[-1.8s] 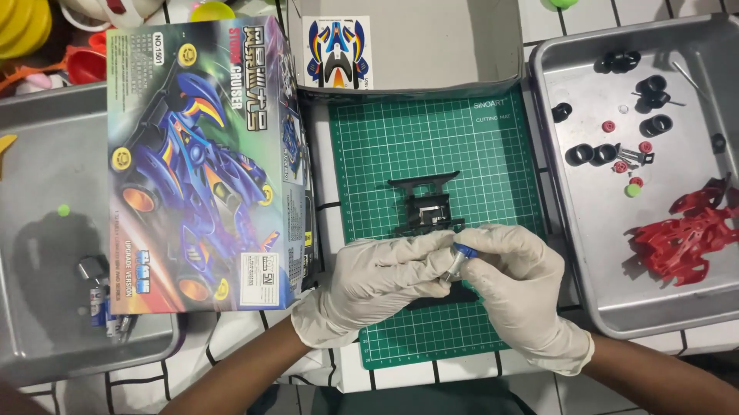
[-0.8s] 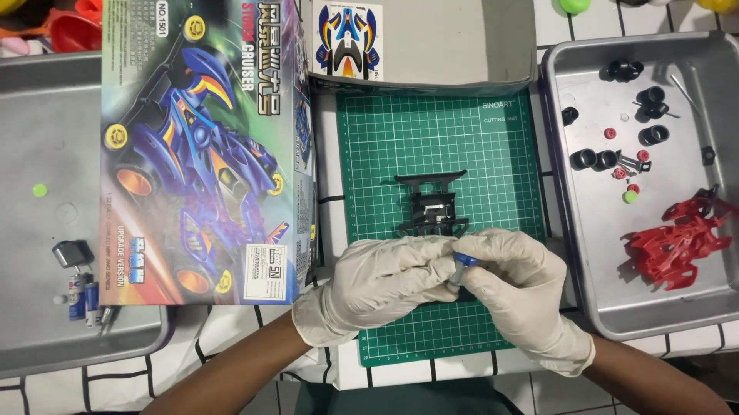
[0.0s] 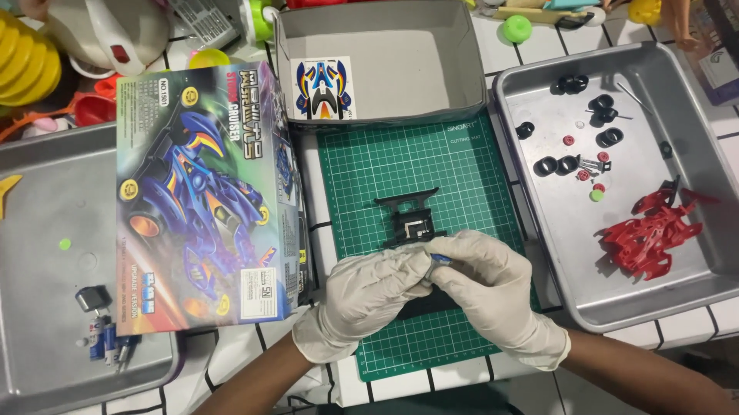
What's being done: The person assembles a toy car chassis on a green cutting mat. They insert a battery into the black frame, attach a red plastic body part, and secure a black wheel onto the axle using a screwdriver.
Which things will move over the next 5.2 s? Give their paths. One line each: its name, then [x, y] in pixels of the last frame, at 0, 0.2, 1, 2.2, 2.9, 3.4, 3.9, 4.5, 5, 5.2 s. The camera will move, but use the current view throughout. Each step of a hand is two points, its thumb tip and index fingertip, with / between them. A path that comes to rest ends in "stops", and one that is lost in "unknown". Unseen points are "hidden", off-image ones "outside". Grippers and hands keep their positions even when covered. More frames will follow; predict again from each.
small silver motor with blue cap: [438, 262] [447, 254] [422, 231] hidden [415, 229] stops
black toy car chassis: [413, 232] [413, 232] [413, 232] [411, 258] [417, 252] stops
left hand: [431, 277]/[424, 257] [428, 265]/[418, 232] [428, 274]/[375, 199] [445, 299]/[387, 195] [421, 257]/[392, 190] [415, 257]/[378, 191] [415, 257]/[378, 190] [426, 269]/[410, 214] [438, 284]/[441, 280] [428, 268]/[435, 270]
right hand: [435, 274]/[435, 244] [448, 268]/[459, 239] [423, 240]/[419, 221] [443, 258]/[411, 233] [601, 231]/[580, 207] [618, 179]/[596, 174] [608, 176]/[590, 165] [511, 258]/[505, 250] [451, 283]/[445, 270] [450, 280]/[441, 264]

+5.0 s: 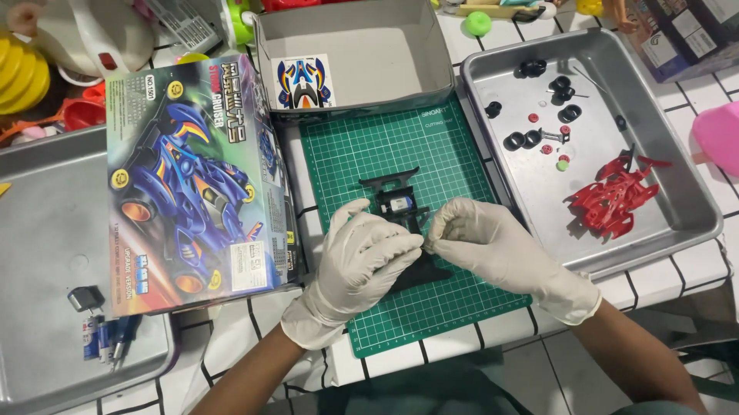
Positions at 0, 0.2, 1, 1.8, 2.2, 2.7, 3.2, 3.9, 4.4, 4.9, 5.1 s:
left hand: [421, 245]/[423, 241] [410, 230]/[416, 230] [371, 206]/[369, 205] [389, 225]/[395, 229] [403, 236]/[408, 248] [404, 235]/[408, 250] [402, 225]/[404, 245] [405, 245]/[414, 247] [408, 260]/[400, 265] [406, 266]/[401, 268] [404, 265]/[398, 269]
right hand: [434, 246]/[427, 234] [432, 243]/[423, 229] [402, 237]/[394, 230] [555, 184]/[551, 157] [426, 249]/[408, 223] [408, 244]/[410, 228] [420, 246]/[418, 229] [443, 261]/[438, 252] [440, 266]/[431, 266] [436, 271]/[427, 268] [434, 274]/[425, 271]

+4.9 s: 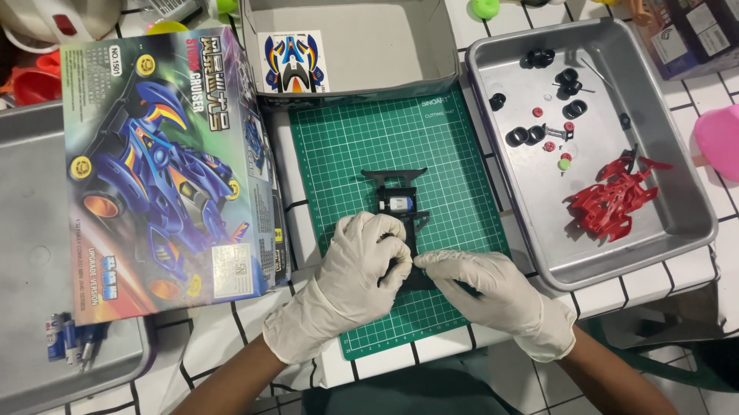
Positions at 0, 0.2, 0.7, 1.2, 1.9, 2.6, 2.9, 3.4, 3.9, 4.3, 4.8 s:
black toy car chassis: [404, 227] [404, 227] [405, 231] [400, 224] [391, 218] [390, 221] [394, 220] [396, 224] [396, 226] [396, 224] [390, 206]
black rubber tire: [535, 135] [535, 135] [535, 135] [535, 135] [535, 135] [535, 135] [535, 135] [539, 133] [622, 70] [582, 81] [489, 182]
left hand: [401, 266]/[396, 269] [399, 265]/[393, 269] [400, 261]/[395, 269] [400, 258]/[395, 267] [395, 253]/[401, 245] [405, 256]/[397, 253] [404, 260]/[398, 250] [403, 261]/[398, 250] [411, 276]/[400, 258] [409, 276]/[400, 262] [446, 272]/[427, 235]
right hand: [433, 274]/[424, 270] [431, 277]/[422, 274] [423, 294]/[421, 267] [425, 284]/[420, 262] [429, 274]/[417, 253] [426, 275]/[416, 254] [490, 257]/[486, 237] [543, 142]/[526, 124] [613, 91]/[605, 66] [583, 94]/[566, 77] [488, 192]/[485, 161]

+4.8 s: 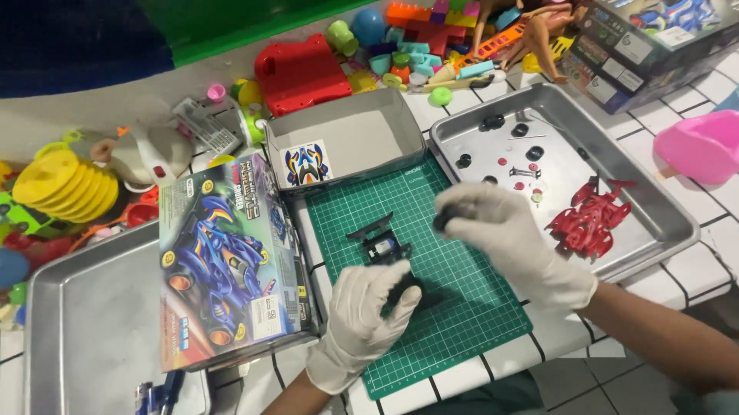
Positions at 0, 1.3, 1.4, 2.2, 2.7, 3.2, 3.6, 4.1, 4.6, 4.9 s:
black rubber tire: [443, 220] [400, 274] [400, 275] [397, 281] [404, 285] [408, 284] [405, 283] [406, 297] stops
left hand: [420, 292]/[404, 267] [397, 275]/[385, 262] [398, 275]/[386, 264] [399, 281]/[386, 269] [403, 289]/[395, 274] [415, 292]/[397, 262] [400, 287]/[392, 261] [403, 285]/[406, 266] [405, 289]/[420, 280] [403, 306]/[412, 295]
right hand: [447, 228]/[438, 206] [407, 277]/[398, 254] [407, 280]/[403, 256] [403, 278]/[400, 254] [411, 287]/[406, 249] [408, 278]/[412, 258] [402, 281]/[404, 251] [399, 289]/[399, 265] [392, 298]/[391, 268] [398, 305]/[392, 282]

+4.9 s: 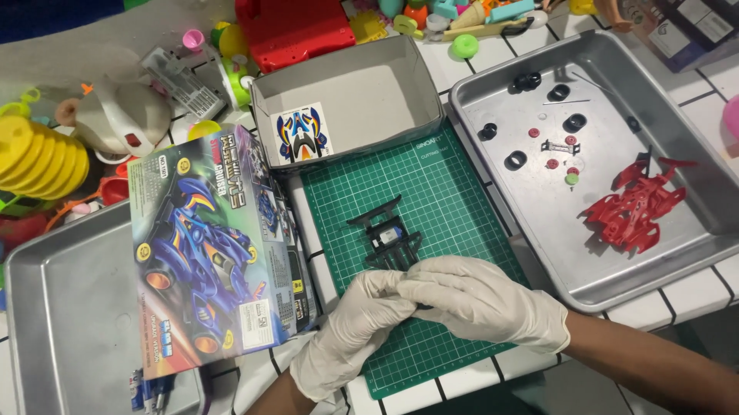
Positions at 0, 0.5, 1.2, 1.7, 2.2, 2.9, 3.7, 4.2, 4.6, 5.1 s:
black rubber tire: [418, 290] [409, 285] hidden hidden hidden [550, 158] stops
black rubber tire: [574, 122] [574, 122] [574, 122] [574, 122] [574, 122] [579, 121] [536, 102] hidden hidden hidden
left hand: [414, 306]/[424, 292] [409, 296]/[429, 283] [415, 318]/[428, 303] [434, 300]/[432, 301] [400, 277]/[406, 275] [425, 316]/[420, 284] [424, 320]/[422, 289] [427, 320]/[423, 291] [426, 314]/[422, 286] [431, 326]/[430, 295]
right hand: [409, 305]/[402, 282] [405, 311]/[434, 257] [411, 320]/[412, 295] [432, 317]/[418, 312] [593, 217]/[593, 213] [589, 122]/[588, 97] [537, 122]/[518, 95] [499, 136]/[486, 125] [508, 136]/[490, 124] [505, 134]/[500, 131]

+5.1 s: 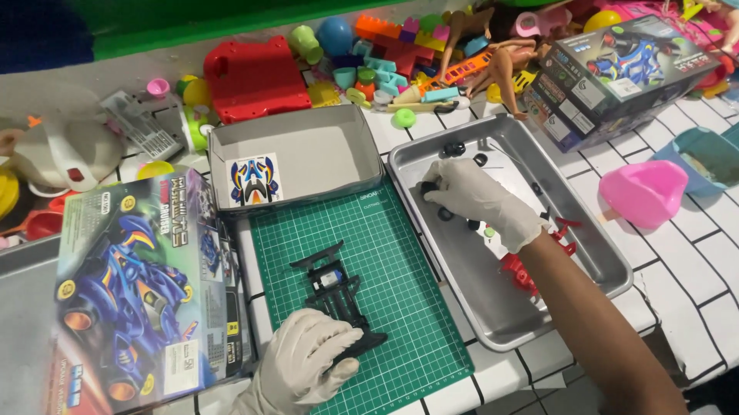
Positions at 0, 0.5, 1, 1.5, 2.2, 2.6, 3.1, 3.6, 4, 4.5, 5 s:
black rubber tire: hidden [378, 234] [328, 329] [337, 329] [345, 332] [340, 321] [339, 332] [331, 335] [329, 333] [332, 327] hidden
black wheel hub: [428, 187] [374, 237] [325, 329] [333, 332] hidden hidden [339, 333] [329, 334] [325, 333] [328, 327] hidden
left hand: [354, 367]/[359, 338] [341, 343]/[338, 322] [326, 332]/[323, 315] [334, 341]/[323, 320] [340, 345]/[337, 321] [338, 329]/[329, 308] [341, 339]/[328, 320] [332, 334]/[326, 317] [337, 336]/[300, 294] [336, 337]/[318, 301] [332, 339]/[307, 284]
right hand: [432, 195]/[429, 192] [378, 255]/[365, 225] [337, 329]/[325, 314] [340, 339]/[338, 315] [352, 344]/[352, 322] [359, 335]/[354, 313] [349, 339]/[348, 319] [333, 332]/[333, 315] [337, 326]/[331, 311] [333, 324]/[328, 305] [329, 342]/[318, 320]

